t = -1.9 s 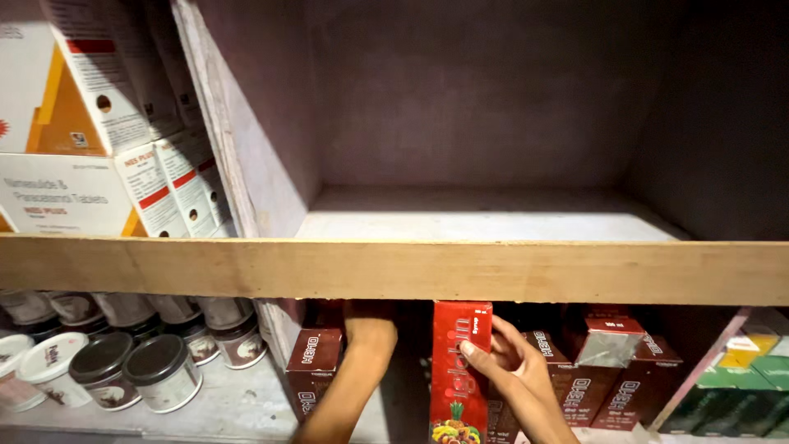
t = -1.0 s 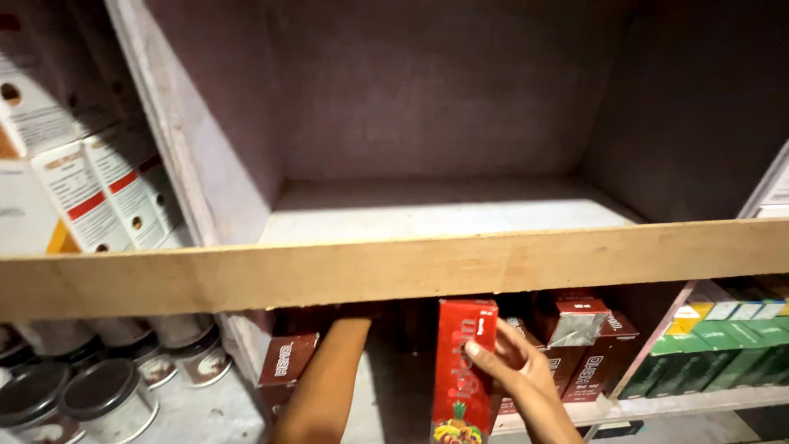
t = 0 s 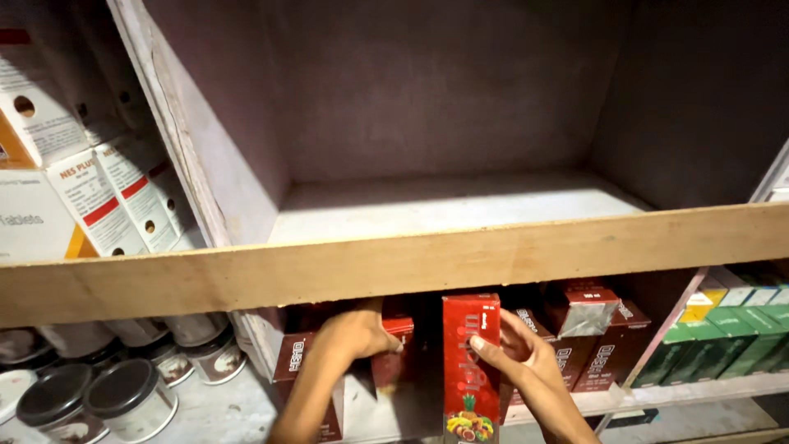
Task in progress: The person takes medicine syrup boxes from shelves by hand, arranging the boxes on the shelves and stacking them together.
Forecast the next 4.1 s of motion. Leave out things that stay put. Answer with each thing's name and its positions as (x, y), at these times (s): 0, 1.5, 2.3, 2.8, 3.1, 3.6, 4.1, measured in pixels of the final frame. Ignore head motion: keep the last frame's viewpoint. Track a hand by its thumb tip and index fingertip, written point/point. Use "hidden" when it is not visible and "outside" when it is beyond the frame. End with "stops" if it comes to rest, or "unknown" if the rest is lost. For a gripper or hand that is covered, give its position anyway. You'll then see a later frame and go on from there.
red iglobin syrup box: (471, 369) (581, 376) (595, 407) (605, 400) (611, 392) (636, 383) (629, 384)
red iglobin syrup box: (393, 352) (380, 390) stops
maroon Hemo Forte box: hidden (505, 383) (449, 374) (410, 386) (405, 370) stops
maroon Hemo Forte box: hidden hidden (519, 393) (519, 393) (519, 393) (511, 368) (528, 420)
left hand: (395, 348)/(377, 317) (504, 396)/(468, 313) (462, 366)/(437, 312) (406, 354)/(401, 321) (455, 365)/(445, 333) (477, 354)/(475, 324) (467, 415)/(483, 353)
right hand: (477, 344)/(481, 314) (596, 363)/(584, 324) (612, 398)/(598, 346) (624, 395)/(614, 341) (628, 384)/(618, 335) (653, 376)/(649, 333) (649, 376)/(637, 331)

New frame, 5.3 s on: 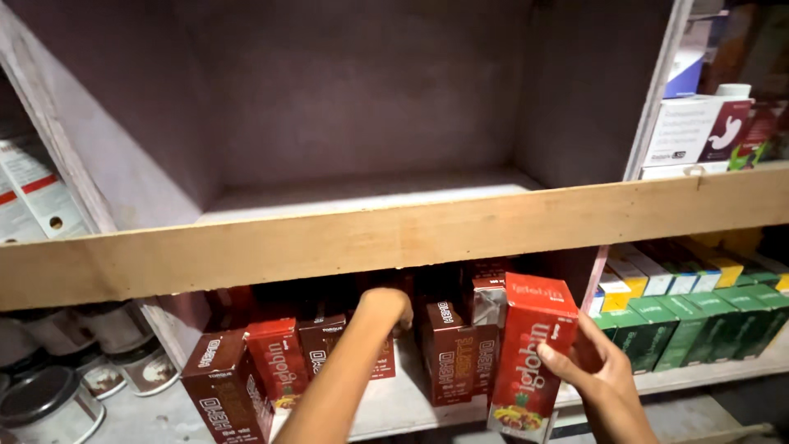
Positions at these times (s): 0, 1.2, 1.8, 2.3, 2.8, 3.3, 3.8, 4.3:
red iglobin syrup box: (533, 358) (498, 358) (467, 352) (482, 345) (484, 342) (498, 360) outside hidden
red iglobin syrup box: hidden (391, 307) (391, 307) (394, 318) (396, 330) (399, 341) outside hidden
red iglobin syrup box: (277, 363) (266, 339) hidden hidden hidden hidden hidden hidden
maroon Hemo Forte box: (322, 349) (296, 400) (287, 381) (281, 375) (281, 375) (281, 375) (281, 375) hidden
left hand: (406, 304)/(407, 273) (280, 425)/(305, 336) (273, 381)/(286, 318) (402, 309)/(397, 292) (403, 324)/(410, 284) (403, 343)/(361, 291) outside/(382, 366) unknown
right hand: (543, 351)/(552, 303) (504, 350)/(512, 303) (472, 345)/(482, 299) (487, 337)/(495, 292) (489, 335)/(498, 292) (507, 352)/(506, 307) (593, 426)/(560, 354) unknown

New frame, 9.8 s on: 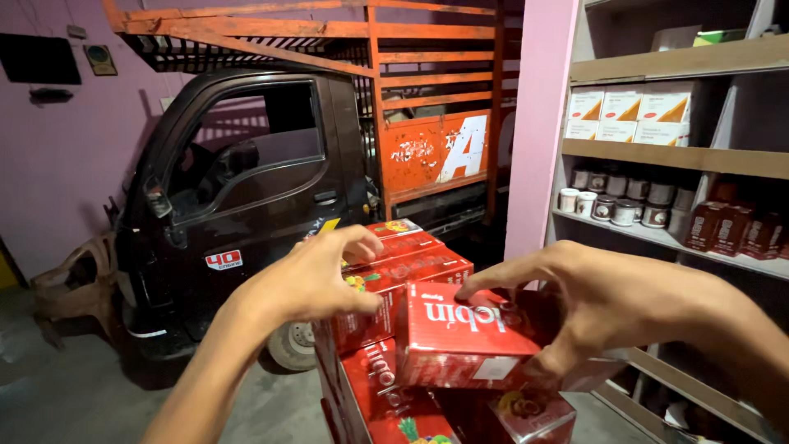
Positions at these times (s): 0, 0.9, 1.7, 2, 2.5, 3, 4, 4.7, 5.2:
red iglobin syrup box: (487, 339) (428, 315) (428, 307) (428, 317) (435, 308) (435, 308) hidden hidden hidden
red iglobin syrup box: (401, 286) (402, 255) (402, 255) (401, 263) (411, 270) (411, 270) hidden hidden hidden
left hand: (375, 303)/(374, 250) (386, 374)/(365, 294) (281, 214)/(279, 215) (309, 251)/(362, 246) (276, 208)/(309, 192) (572, 143)/(533, 112) outside outside outside
right hand: (531, 368)/(456, 297) (493, 323)/(481, 259) (515, 201)/(485, 217) (495, 211)/(453, 240) (559, 191)/(505, 213) (788, 135)/(703, 115) outside outside outside

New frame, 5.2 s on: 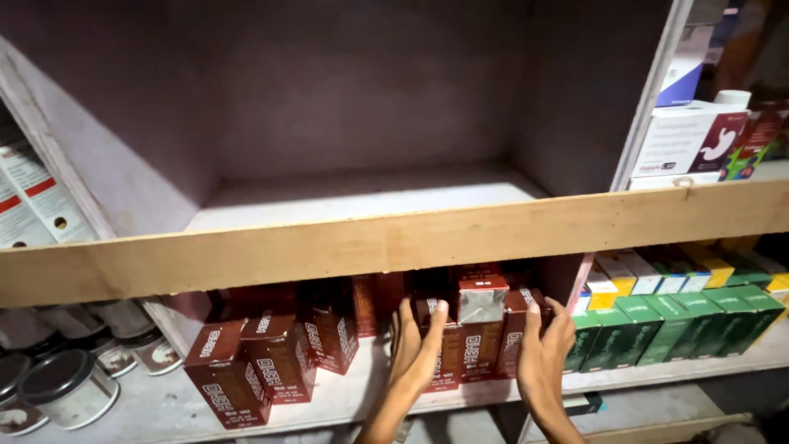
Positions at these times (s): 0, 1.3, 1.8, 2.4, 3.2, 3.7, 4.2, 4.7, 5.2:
maroon Hemo Forte box: hidden (360, 347) (343, 339) (318, 369) stops
maroon Hemo Forte box: (440, 345) (440, 345) (440, 345) (431, 346) (438, 307) (326, 106) (295, 149) (281, 132) (281, 132)
left hand: (441, 306)/(401, 299) (368, 369)/(334, 311) (367, 357)/(338, 312) (431, 363)/(386, 311) (434, 313)/(383, 249) (340, 94)/(312, 67) (311, 167)/(251, 115) (470, 358)/(433, 335) (472, 359)/(437, 351)
right hand: (536, 307)/(552, 298) (506, 321)/(533, 299) (499, 342)/(516, 327) (490, 365)/(504, 336) unknown

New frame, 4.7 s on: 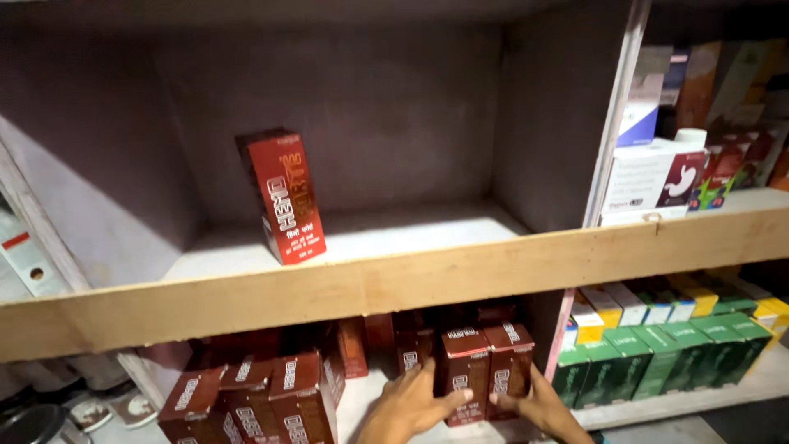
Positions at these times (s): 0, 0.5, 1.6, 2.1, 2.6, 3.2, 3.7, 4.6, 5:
pair of maroon Hemo Forte boxes: (487, 372) (488, 364) (409, 162) (368, 175) (365, 188) stops
three maroon Hemo Forte boxes: hidden hidden (445, 354) (445, 354) (445, 354) (460, 365) (459, 350) (400, 375) (396, 382)
left hand: (461, 395)/(425, 371) (462, 397)/(428, 389) (372, 134)/(357, 148) (323, 171)/(325, 146) (345, 193)/(324, 166) (433, 365)/(391, 348) (447, 360)/(411, 348) (382, 385)/(326, 361) (383, 380)/(320, 348)
right hand: (493, 399)/(505, 357) (514, 385)/(524, 364) (437, 142)/(444, 119) (398, 178)/(405, 151) (436, 179)/(443, 161) (487, 367)/(511, 333) (477, 361)/(500, 333) (447, 385)/(447, 355) (459, 384)/(455, 348)

